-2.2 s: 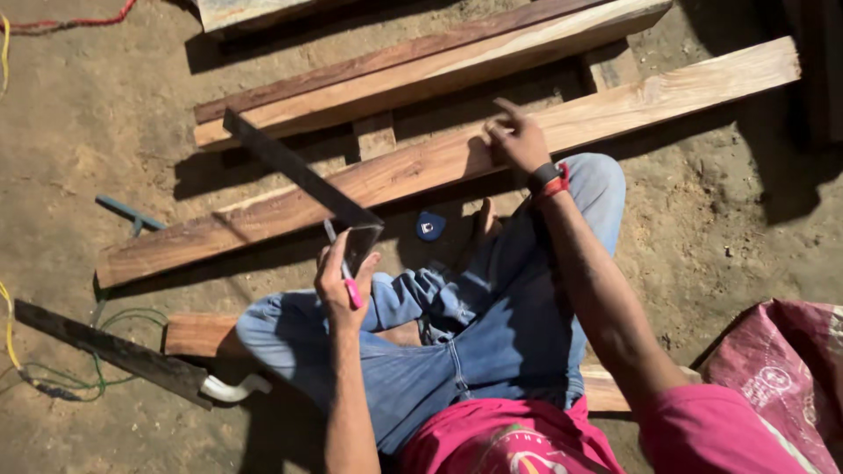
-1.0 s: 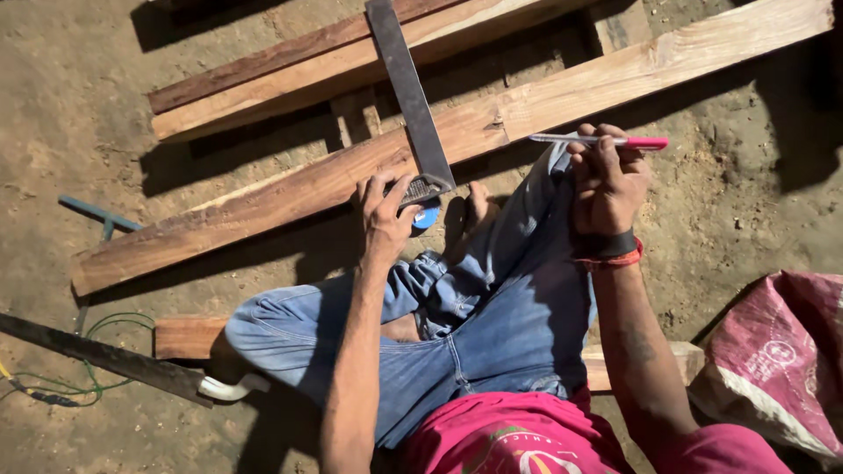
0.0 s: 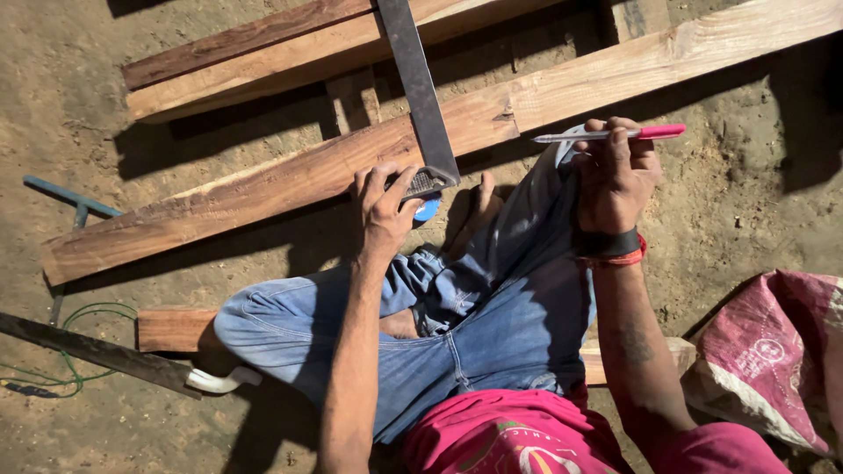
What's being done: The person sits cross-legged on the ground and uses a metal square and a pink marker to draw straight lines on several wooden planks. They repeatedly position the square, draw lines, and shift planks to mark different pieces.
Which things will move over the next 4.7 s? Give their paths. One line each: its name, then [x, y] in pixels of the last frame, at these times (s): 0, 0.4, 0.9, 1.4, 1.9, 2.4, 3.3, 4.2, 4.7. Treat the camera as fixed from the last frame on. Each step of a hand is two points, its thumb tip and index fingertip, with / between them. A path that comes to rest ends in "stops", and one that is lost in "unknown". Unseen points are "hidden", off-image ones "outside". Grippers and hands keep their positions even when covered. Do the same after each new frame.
metal try square: [423, 103] [423, 98] [423, 96] [423, 94] [423, 93] [424, 96] [441, 96] stops
pink marker pen: [610, 134] [511, 106] [487, 152] [482, 126] [492, 146] [537, 162] [623, 149] [623, 150] [574, 121]
left hand: [421, 203]/[416, 167] [421, 200]/[416, 165] [421, 196]/[418, 165] [410, 192]/[411, 175] [428, 197]/[418, 165] [423, 202]/[420, 166] [436, 195]/[433, 160] stops
right hand: [622, 132]/[613, 122] [496, 113]/[497, 96] [481, 154]/[467, 134] [469, 131]/[464, 116] [478, 148]/[475, 136] [523, 169]/[519, 155] [630, 144]/[630, 135] [629, 144]/[629, 135] [563, 117]/[579, 108]

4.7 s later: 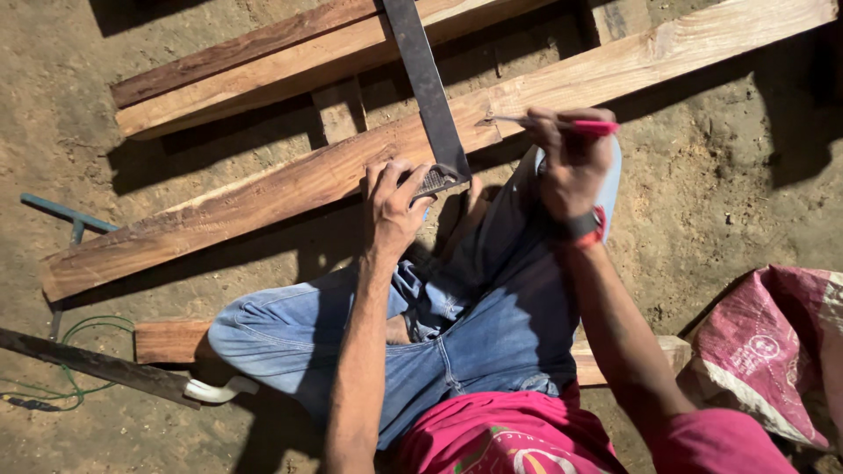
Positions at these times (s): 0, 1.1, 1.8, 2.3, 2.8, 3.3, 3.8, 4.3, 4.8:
metal try square: [432, 103] [430, 95] [428, 94] [440, 93] [438, 93] [438, 95] [439, 96] [438, 88] [439, 87]
pink marker pen: [558, 124] [494, 137] [561, 84] [500, 95] [495, 94] [497, 93] [498, 92] [497, 89] [521, 76]
left hand: [430, 202]/[428, 165] [427, 197]/[426, 162] [434, 197]/[430, 158] [440, 193]/[436, 158] [437, 194]/[433, 158] [441, 192]/[433, 158] [443, 193]/[434, 160] [431, 199]/[445, 100] [428, 197]/[442, 100]
right hand: [548, 120]/[563, 111] [483, 137]/[487, 129] [545, 89]/[544, 85] [478, 113]/[477, 106] [470, 119]/[475, 106] [468, 121]/[476, 116] [470, 120]/[478, 112] [470, 121]/[479, 118] [493, 82]/[494, 70]

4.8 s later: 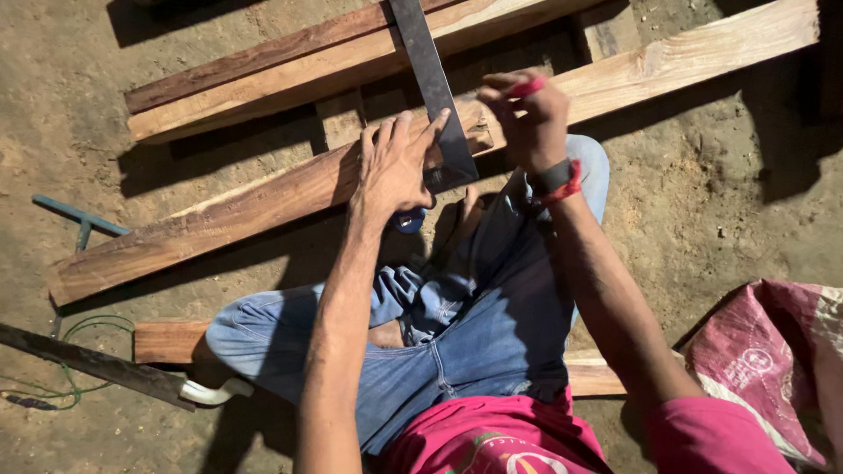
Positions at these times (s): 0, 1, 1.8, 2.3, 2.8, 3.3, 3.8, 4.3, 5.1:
metal try square: [439, 100] [442, 102] [442, 102] [371, 153] [296, 161] [402, 80] [405, 85] stops
pink marker pen: [516, 91] [512, 153] [514, 166] [480, 97] [485, 94] [495, 89] [495, 93] [496, 93] [543, 69]
left hand: [427, 206]/[441, 113] [423, 205]/[448, 121] [422, 204]/[448, 121] [382, 235]/[379, 208] [368, 238]/[320, 210] [416, 182]/[405, 143] [417, 185]/[408, 146] stops
right hand: [490, 96]/[491, 85] [492, 158]/[488, 146] [494, 164]/[487, 149] [474, 120]/[486, 108] [461, 127]/[470, 102] [479, 95]/[460, 90] [475, 101]/[462, 95] [475, 101]/[463, 95] [534, 55]/[509, 57]

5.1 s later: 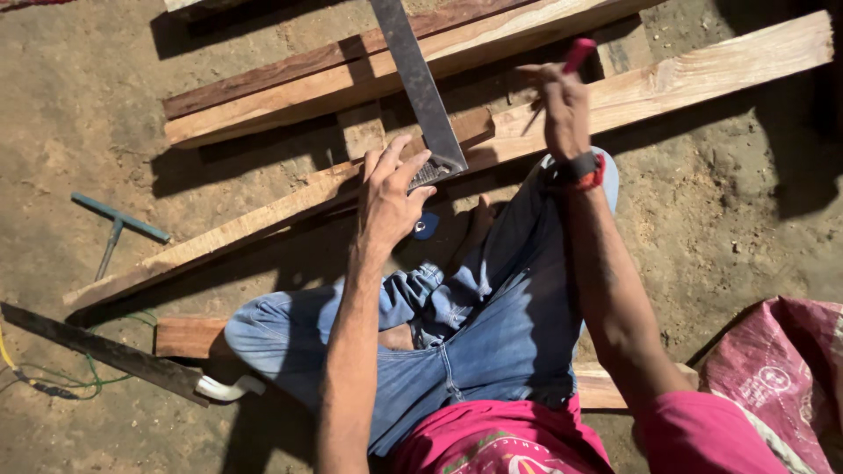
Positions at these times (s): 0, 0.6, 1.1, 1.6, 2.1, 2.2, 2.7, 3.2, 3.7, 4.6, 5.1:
metal try square: [425, 97] [428, 98] [424, 92] [427, 93] [405, 103] [388, 105] [403, 106] stops
pink marker pen: [556, 84] [493, 135] [491, 134] [495, 139] [574, 97] [566, 97] [544, 100] stops
left hand: [433, 195]/[427, 153] [408, 187]/[429, 152] [409, 188]/[428, 150] [413, 190]/[430, 152] [417, 196]/[408, 163] [401, 202]/[393, 169] [414, 201]/[405, 164] stops
right hand: [548, 70]/[523, 73] [472, 140]/[469, 124] [466, 135]/[460, 119] [472, 143]/[462, 124] [556, 88]/[548, 80] [559, 86]/[549, 78] [540, 90]/[523, 86] stops

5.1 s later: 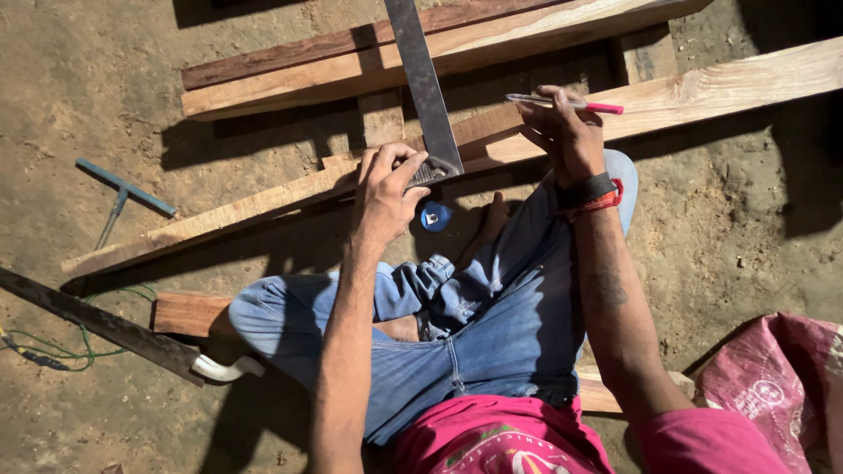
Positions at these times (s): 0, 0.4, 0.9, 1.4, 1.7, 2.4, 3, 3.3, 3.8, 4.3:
metal try square: [428, 97] [429, 98] [431, 95] [434, 87] [434, 90] [434, 87] [352, 196] [274, 275] [268, 282] [281, 270]
pink marker pen: [566, 103] [567, 101] [500, 135] [503, 163] [502, 140] [504, 156] [452, 178] [331, 173] [494, 118] [687, 87]
tapered brown wooden plank: [296, 194] [296, 194] [296, 194] [296, 194] [296, 194] [296, 194] [296, 194] [308, 189] [451, 132] [591, 103]
left hand: [429, 194]/[426, 155] [428, 193]/[426, 153] [422, 189]/[428, 152] [426, 186]/[434, 152] [416, 183]/[433, 151] [422, 185]/[434, 153] [395, 266]/[373, 232] [358, 297]/[325, 293] [348, 292]/[317, 292] [357, 294]/[330, 289]
right hand: [562, 93]/[544, 89] [568, 90]/[550, 86] [479, 138]/[471, 114] [486, 166]/[470, 148] [484, 143]/[475, 125] [482, 159]/[471, 135] [462, 190]/[449, 171] [345, 179]/[328, 145] [526, 89]/[482, 84] [694, 111]/[675, 48]

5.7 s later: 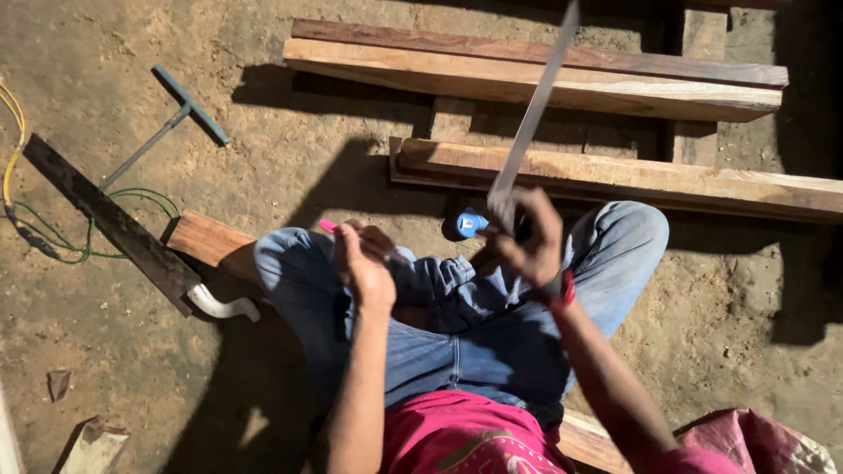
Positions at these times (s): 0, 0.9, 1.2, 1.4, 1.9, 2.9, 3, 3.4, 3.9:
metal try square: [524, 136] [476, 121] [473, 120] stops
pink marker pen: [348, 237] [362, 259] [361, 258] [361, 258] [361, 250] [439, 180] [434, 171] [432, 187] [431, 170]
left hand: [341, 228]/[362, 227] [354, 246]/[372, 242] [354, 246]/[372, 241] [355, 246]/[372, 241] [369, 244]/[379, 240] [449, 172]/[446, 174] [448, 164]/[446, 160] [446, 178]/[445, 169] [448, 163]/[445, 149]
right hand: [484, 235]/[502, 196] [485, 201]/[491, 168] [486, 199]/[491, 168] [485, 200]/[491, 169] [486, 199]/[492, 167] [482, 203]/[488, 175] stops

